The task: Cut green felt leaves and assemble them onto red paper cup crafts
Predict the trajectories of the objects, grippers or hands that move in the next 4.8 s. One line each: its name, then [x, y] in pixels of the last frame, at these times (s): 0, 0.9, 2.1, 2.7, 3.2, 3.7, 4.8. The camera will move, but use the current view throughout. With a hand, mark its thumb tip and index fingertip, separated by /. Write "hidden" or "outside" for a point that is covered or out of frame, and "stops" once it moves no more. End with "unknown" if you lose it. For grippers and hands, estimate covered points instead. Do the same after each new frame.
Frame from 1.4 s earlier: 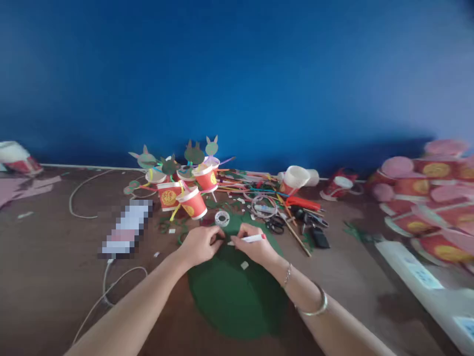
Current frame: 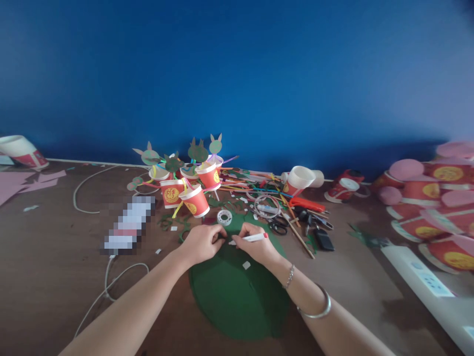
right hand: [234, 237]/[243, 243] [243, 227]/[252, 236] [243, 228]/[252, 236] [245, 228]/[253, 235] [246, 229]/[253, 235] [245, 226]/[251, 233] [237, 232]/[244, 238]

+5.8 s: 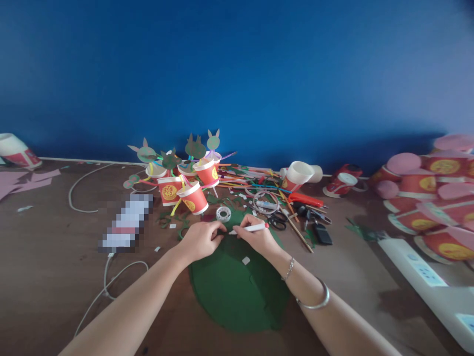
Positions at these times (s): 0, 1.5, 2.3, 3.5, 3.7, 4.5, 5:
white marker pen: [252, 228] [265, 217] [270, 215] [289, 201] [273, 197] [269, 170] [258, 193]
red marker cap: hidden hidden hidden hidden hidden [262, 181] [232, 204]
left hand: [221, 236]/[224, 234] [222, 239]/[224, 232] [233, 258]/[227, 228] [227, 229]/[230, 234] [228, 228]/[230, 233] [226, 231]/[229, 234] [226, 224]/[225, 205]
right hand: [235, 227]/[242, 232] [256, 209]/[259, 218] [264, 206]/[261, 211] [276, 207]/[272, 203] [268, 205]/[261, 200] [266, 183]/[260, 175] [239, 201]/[244, 193]

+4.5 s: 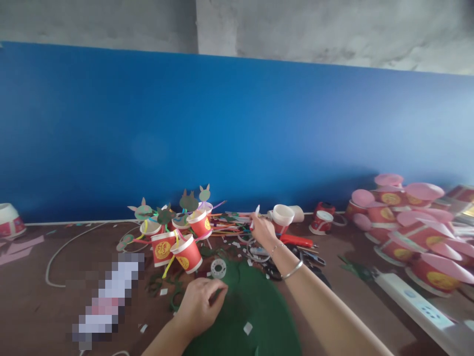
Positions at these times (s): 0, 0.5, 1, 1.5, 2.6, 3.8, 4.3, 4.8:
white marker pen: [256, 217] [245, 243] [245, 257] [237, 271] [236, 256] [236, 256] hidden hidden
red marker cap: [252, 226] [225, 256] [219, 274] [222, 278] [225, 243] [225, 243] hidden hidden
black-handled scissors: [271, 269] [271, 269] [271, 269] [271, 269] [273, 271] [275, 261] [276, 258] [269, 267]
small green felt piece: [238, 281] [238, 281] [238, 281] [238, 281] [238, 281] [247, 267] [240, 255] [230, 257]
left hand: [223, 290]/[226, 294] [222, 280]/[219, 258] [220, 278]/[223, 278] [222, 283]/[224, 284] [245, 330]/[239, 282] [224, 283]/[235, 281] [218, 268]/[214, 261] [237, 270]/[236, 290]
right hand: [256, 227]/[250, 220] [233, 251]/[236, 242] [243, 255]/[234, 254] [244, 254]/[241, 275] [274, 256]/[268, 260] [263, 253]/[266, 250] [262, 256]/[269, 251] [254, 265]/[263, 257]

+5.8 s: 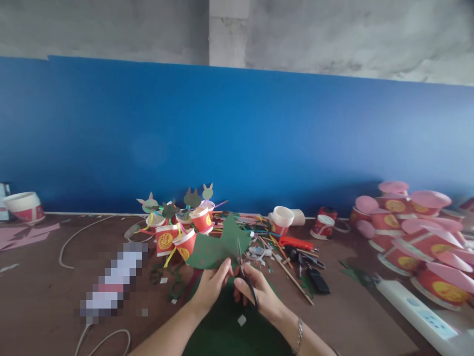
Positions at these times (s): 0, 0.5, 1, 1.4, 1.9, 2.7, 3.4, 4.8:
black-handled scissors: [243, 274] [245, 272] [243, 271] [243, 270] [243, 270] [242, 271] [244, 269] [253, 264]
left hand: [229, 260]/[229, 279] [232, 261]/[231, 282] [232, 260]/[228, 281] [232, 260]/[228, 280] [230, 259]/[226, 279] [225, 257]/[214, 278] [227, 261]/[212, 277] [235, 262]/[235, 264]
right hand: [235, 281]/[234, 280] [236, 278]/[237, 280] [235, 277]/[237, 280] [235, 279]/[237, 281] [235, 280]/[238, 282] [232, 279]/[236, 281] [233, 277]/[236, 279] [243, 266]/[245, 270]

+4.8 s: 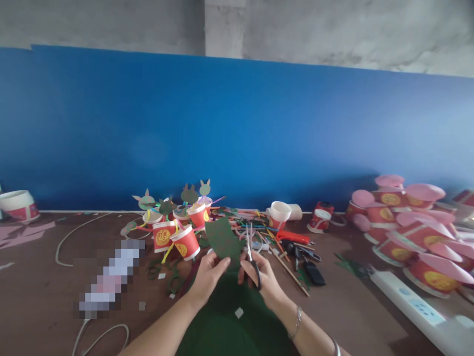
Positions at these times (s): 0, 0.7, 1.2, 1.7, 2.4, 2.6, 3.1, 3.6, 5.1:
black-handled scissors: [250, 258] [239, 270] stops
small green felt piece: [222, 240] [213, 243] [211, 244] [210, 244] [209, 243] [209, 241] [210, 241] [210, 241] [219, 229]
left hand: [232, 257]/[232, 259] [232, 257]/[230, 271] [233, 258]/[231, 273] [233, 257]/[232, 271] [229, 256]/[230, 266] [225, 255]/[225, 264] [229, 256]/[229, 272] [226, 255]/[228, 268] [227, 253]/[225, 263]
right hand: [240, 261]/[242, 265] [227, 275]/[230, 280] [228, 273]/[231, 279] [229, 273]/[232, 280] [227, 276]/[233, 280] stops

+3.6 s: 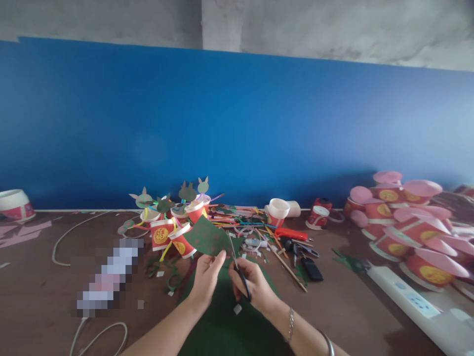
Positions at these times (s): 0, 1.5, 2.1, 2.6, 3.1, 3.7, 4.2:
small green felt piece: [208, 238] [217, 227] [235, 232] [239, 238] stops
left hand: [225, 252]/[226, 265] [225, 250]/[223, 260] [215, 244]/[216, 254] [220, 248]/[218, 258] stops
right hand: [225, 272]/[231, 278] [225, 275]/[232, 278] [224, 280]/[232, 287] [224, 282]/[231, 286] [226, 278]/[230, 284] stops

